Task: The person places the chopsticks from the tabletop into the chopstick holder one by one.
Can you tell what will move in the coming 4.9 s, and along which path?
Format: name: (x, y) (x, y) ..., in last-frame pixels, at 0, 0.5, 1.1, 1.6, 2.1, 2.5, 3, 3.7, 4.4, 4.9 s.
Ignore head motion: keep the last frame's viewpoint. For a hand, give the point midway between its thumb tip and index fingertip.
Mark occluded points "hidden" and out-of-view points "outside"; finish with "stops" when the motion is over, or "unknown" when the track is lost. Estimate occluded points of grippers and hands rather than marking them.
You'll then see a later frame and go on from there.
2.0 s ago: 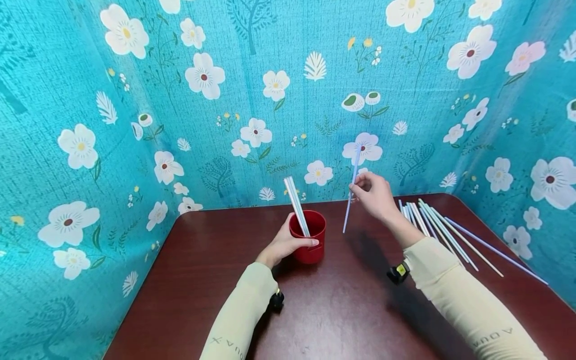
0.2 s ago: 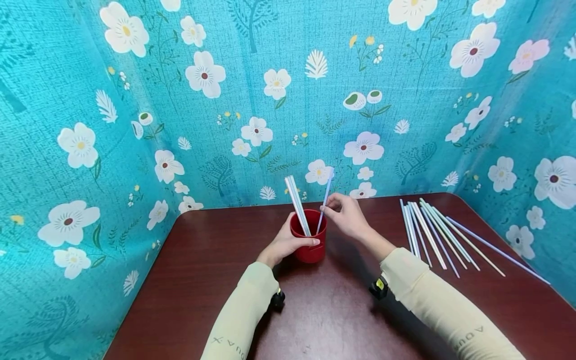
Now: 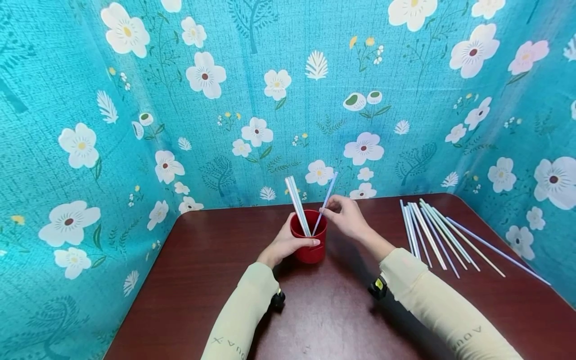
purple straw-like chopstick: (408, 229) (408, 229) (408, 229) (408, 230) (408, 230) (408, 231) (400, 233) (394, 235) (386, 235) (378, 239)
right hand: (327, 210) (322, 211) (335, 203) (372, 206) (396, 216) (409, 222) (403, 226) (393, 223) (381, 225) (372, 229)

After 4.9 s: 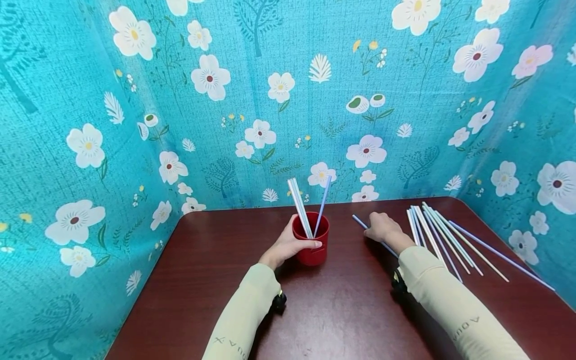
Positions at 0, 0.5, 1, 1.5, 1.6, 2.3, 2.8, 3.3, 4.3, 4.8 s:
purple straw-like chopstick: (381, 241) (378, 244) (376, 237) (366, 211) (364, 204) (352, 179) (343, 186) (332, 195) (312, 205) (301, 207)
right hand: (374, 232) (371, 237) (370, 227) (367, 196) (367, 189) (362, 166) (351, 177) (339, 183) (314, 203) (313, 203)

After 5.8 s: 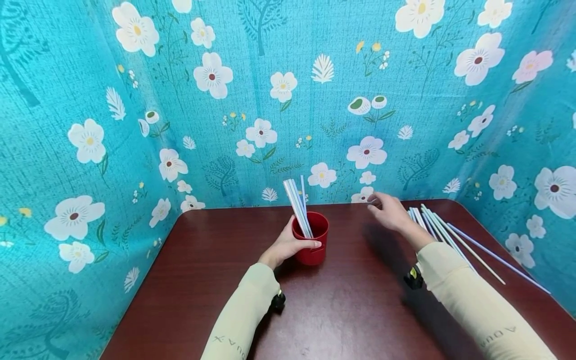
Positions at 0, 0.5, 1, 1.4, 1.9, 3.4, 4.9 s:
white straw-like chopstick: (415, 240) (415, 241) (416, 242) (412, 242) (410, 243) (391, 240) (349, 187)
right hand: (373, 203) (403, 216) (419, 230) (414, 231) (410, 235) (392, 234) (355, 181)

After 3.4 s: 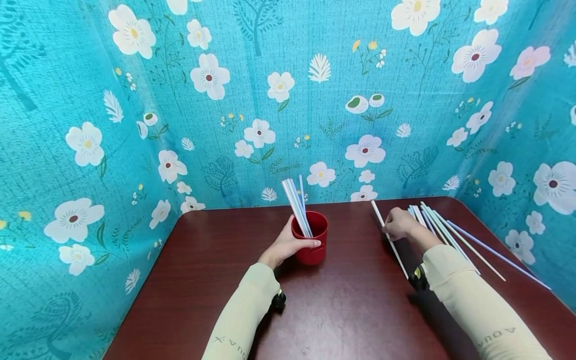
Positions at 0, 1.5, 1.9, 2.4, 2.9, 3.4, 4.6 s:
white straw-like chopstick: (390, 238) (347, 186) (339, 192) (324, 201) (319, 205) (313, 206) (313, 206)
right hand: (391, 232) (353, 180) (345, 187) (327, 200) (321, 209) (316, 210) (393, 209)

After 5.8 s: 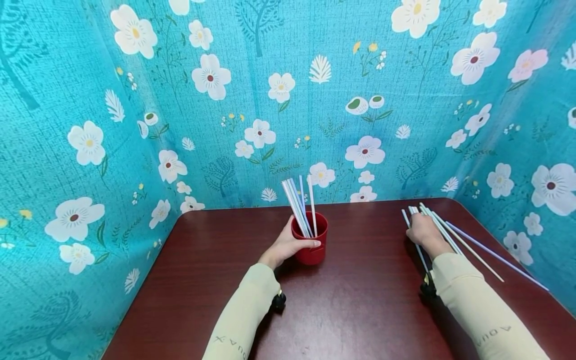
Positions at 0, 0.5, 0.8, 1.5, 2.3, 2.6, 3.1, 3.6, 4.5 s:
light blue straw-like chopstick: (415, 242) (413, 244) (410, 244) (393, 232) (362, 202) (357, 184) (347, 185) (336, 200) (323, 204)
right hand: (418, 232) (413, 235) (410, 236) (395, 222) (369, 190) (365, 177) (355, 179) (346, 192) (326, 205)

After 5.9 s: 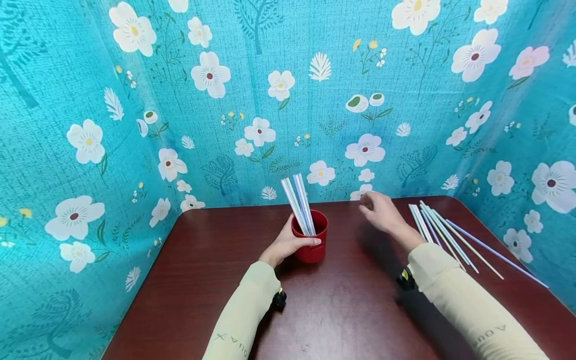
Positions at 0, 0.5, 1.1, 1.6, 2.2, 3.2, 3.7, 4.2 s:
pale blue straw-like chopstick: (423, 236) (423, 237) (422, 238) (418, 237) (401, 239) (383, 233) (367, 218) (355, 195)
right hand: (366, 204) (402, 215) (422, 227) (417, 230) (396, 235) (377, 225) (367, 205) (361, 183)

